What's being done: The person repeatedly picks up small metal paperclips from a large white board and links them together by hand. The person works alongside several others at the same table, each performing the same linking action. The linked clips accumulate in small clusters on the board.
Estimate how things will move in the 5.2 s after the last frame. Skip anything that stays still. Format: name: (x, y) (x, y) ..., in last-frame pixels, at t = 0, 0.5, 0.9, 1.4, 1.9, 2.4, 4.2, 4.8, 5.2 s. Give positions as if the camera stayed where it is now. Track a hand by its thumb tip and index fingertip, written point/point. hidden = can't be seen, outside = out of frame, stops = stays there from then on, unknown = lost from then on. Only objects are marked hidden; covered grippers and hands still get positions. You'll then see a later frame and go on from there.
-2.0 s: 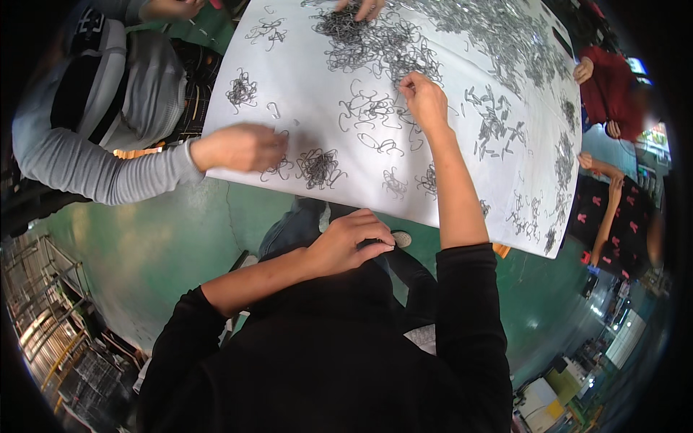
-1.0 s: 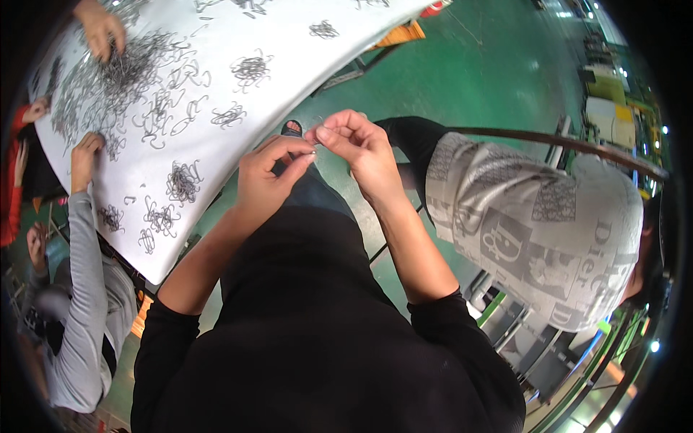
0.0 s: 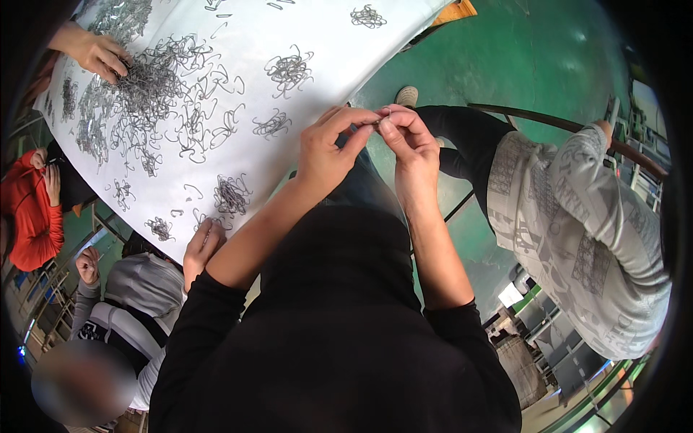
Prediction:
chain of linked metal clips: (377, 122) (389, 105) (389, 117) (361, 140) (326, 178) (297, 194) (276, 201) (295, 204) (300, 196)
open wire clip: (380, 121) (396, 101) hidden hidden hidden hidden hidden hidden hidden
small flat metal link: hidden hidden (275, 8) (267, 16) (320, 175) (292, 193) hidden hidden hidden
open wire clip: hidden hidden hidden hidden hidden hidden (180, 91) (217, 77) (302, 186)
left hand: (368, 125)/(372, 116) (380, 117)/(383, 96) (275, 18)/(271, 9) (278, 28)/(272, 27) (302, 171)/(307, 154) (287, 204)/(288, 192) (283, 214)/(271, 206) (298, 215)/(292, 206) (298, 204)/(295, 193)
right hand: (382, 124)/(386, 123) (394, 111)/(401, 109) (398, 128)/(407, 126) (373, 148)/(379, 146) (332, 180)/(337, 176) (302, 201)/(306, 196) (181, 88)/(181, 86) (215, 84)/(212, 63) (306, 189)/(313, 154)

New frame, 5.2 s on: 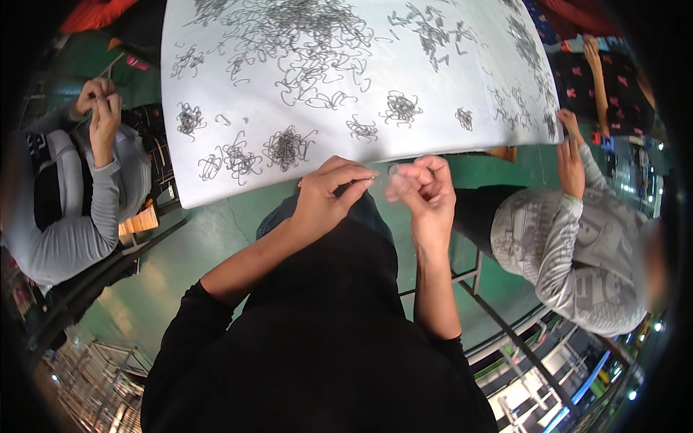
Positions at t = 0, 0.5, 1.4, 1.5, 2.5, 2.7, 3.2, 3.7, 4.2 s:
chain of linked metal clips: (374, 179) (403, 183) (422, 172) (420, 182) (402, 180) (401, 181) (398, 171) (393, 175) (395, 182)
open wire clip: (392, 171) (414, 190) hidden hidden hidden hidden hidden hidden hidden
small flat metal link: hidden hidden (426, 78) (435, 124) (403, 179) hidden hidden hidden hidden
open wire clip: hidden hidden hidden hidden hidden hidden hidden (306, 42) (359, 50)
left hand: (365, 184)/(373, 175) (395, 175)/(408, 154) (428, 82)/(427, 81) (430, 122)/(429, 122) (393, 181)/(400, 175) (393, 185)/(399, 177) (393, 179)/(395, 168) (389, 181)/(391, 170) (390, 183)/(392, 176)
right hand: (396, 174)/(415, 158) (417, 194)/(437, 200) (425, 194)/(442, 202) (426, 193)/(442, 200) (408, 174)/(418, 170) (389, 109)/(391, 108) (322, 50)/(322, 47) (312, 44)/(308, 42) (356, 57)/(357, 45)

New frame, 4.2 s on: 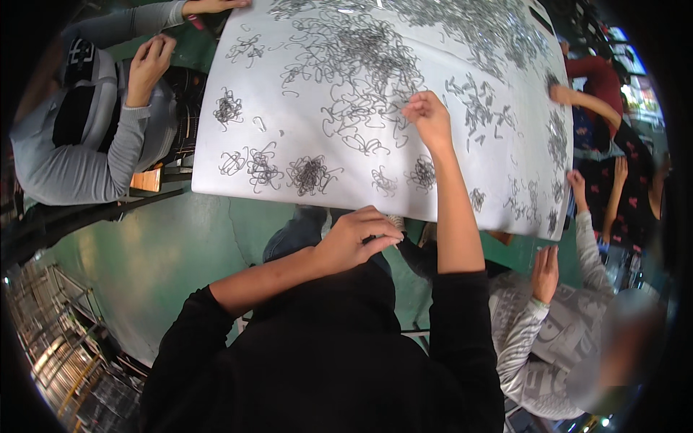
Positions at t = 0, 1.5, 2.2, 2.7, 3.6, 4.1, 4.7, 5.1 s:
chain of linked metal clips: (398, 242) (427, 233) (426, 228) (429, 223) (442, 223) (429, 231) (442, 235) (437, 226)
small flat metal link: hidden (467, 136) (436, 216) (432, 222) hidden hidden hidden hidden
open wire clip: hidden hidden hidden hidden (413, 98) (456, 219) (451, 248) hidden
left hand: (394, 242)/(398, 236) (455, 144)/(457, 141) (430, 218)/(430, 216) (428, 220)/(433, 214) (435, 227)/(441, 216) (420, 231)/(428, 226) (433, 206)/(445, 192) (432, 99)/(435, 94)
right hand: (403, 110)/(408, 99) (426, 255)/(440, 261) (423, 234)/(438, 236) (419, 230)/(436, 226) (421, 98)/(420, 99) (459, 220)/(471, 216) (447, 254)/(466, 264) (436, 252)/(453, 259)

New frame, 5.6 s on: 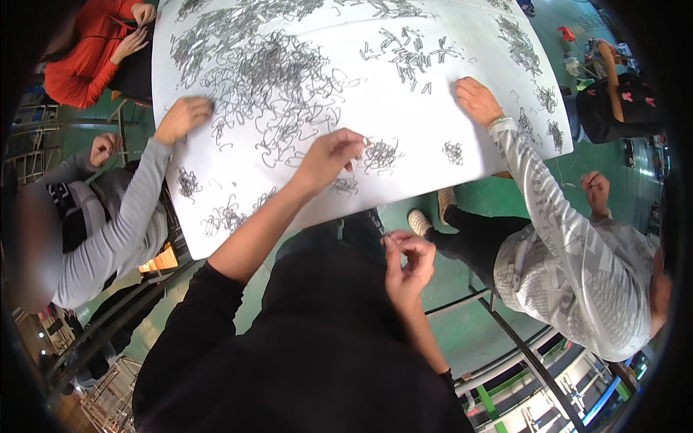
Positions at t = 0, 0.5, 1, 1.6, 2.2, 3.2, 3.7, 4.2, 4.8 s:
chain of linked metal clips: (378, 223) (367, 243) (363, 242) (367, 231) (368, 244) (388, 244) (395, 227) (385, 240) (358, 262)
small flat metal link: (366, 143) (369, 236) hidden hidden hidden hidden hidden hidden hidden
open wire clip: hidden hidden hidden (331, 68) (384, 112) (399, 255) hidden hidden hidden
small flat metal link: hidden hidden hidden hidden hidden hidden (380, 47) (397, 222) (359, 254)
left hand: (363, 146)/(365, 144) (364, 234)/(367, 228) (358, 246)/(360, 239) (363, 238)/(363, 228) (364, 246)/(366, 240) (369, 156)/(371, 139) (381, 65)/(382, 59) (390, 221)/(392, 216) (352, 258)/(354, 251)
right hand: (388, 240)/(403, 244) (369, 243)/(384, 245) (365, 127)/(368, 125) (337, 70)/(335, 69) (384, 110)/(396, 97) (397, 260)/(421, 266) (402, 253)/(420, 256) (386, 249)/(406, 251) (361, 264)/(379, 268)

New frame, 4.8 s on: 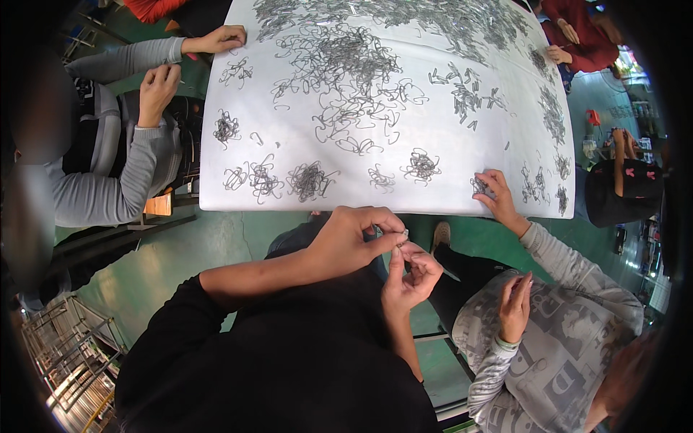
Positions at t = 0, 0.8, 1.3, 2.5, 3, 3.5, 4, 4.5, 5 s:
chain of linked metal clips: (397, 245) (392, 251) (392, 241) (410, 249) (428, 237) (432, 233) (410, 237) (385, 244) (374, 259)
open wire clip: hidden hidden (317, 90) (424, 252) (429, 260) hidden hidden hidden hidden
small flat metal link: hidden hidden hidden hidden hidden (449, 100) (422, 216) (389, 239) hidden
left hand: (398, 237)/(400, 231) (388, 258)/(389, 251) (389, 248)/(386, 240) (403, 248)/(410, 242) (455, 126)/(452, 120) (440, 108)/(442, 106) (419, 212)/(420, 210) (382, 241)/(387, 234) (366, 263)/(368, 254)
right hand: (394, 251)/(413, 256) (358, 121)/(356, 117) (318, 91)/(323, 90) (425, 258)/(442, 262) (427, 266)/(443, 273) (432, 257)/(446, 261) (415, 244)/(430, 250) (388, 247)/(407, 247) (356, 118)/(357, 116)

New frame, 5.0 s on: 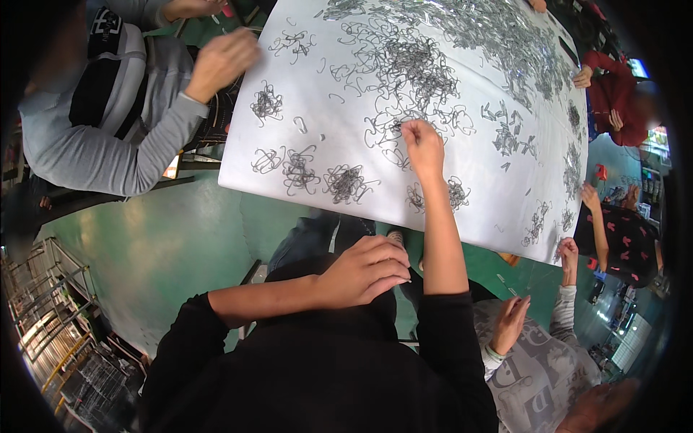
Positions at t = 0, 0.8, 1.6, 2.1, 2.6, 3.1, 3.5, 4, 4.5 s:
chain of linked metal clips: (408, 280) (368, 230) (366, 233) (378, 230) (376, 233) (374, 237) (407, 286) (373, 237) (372, 238)
open wire clip: hidden hidden hidden hidden hidden (415, 124) (420, 124) (416, 202) hidden
right hand: (406, 130)/(406, 127) (402, 121)/(395, 118) (434, 128)/(426, 113) (429, 122)/(426, 115) (414, 125)/(416, 124) (419, 129)/(418, 127) (421, 120)/(420, 119) (419, 199)/(420, 198) (384, 123)/(387, 122)

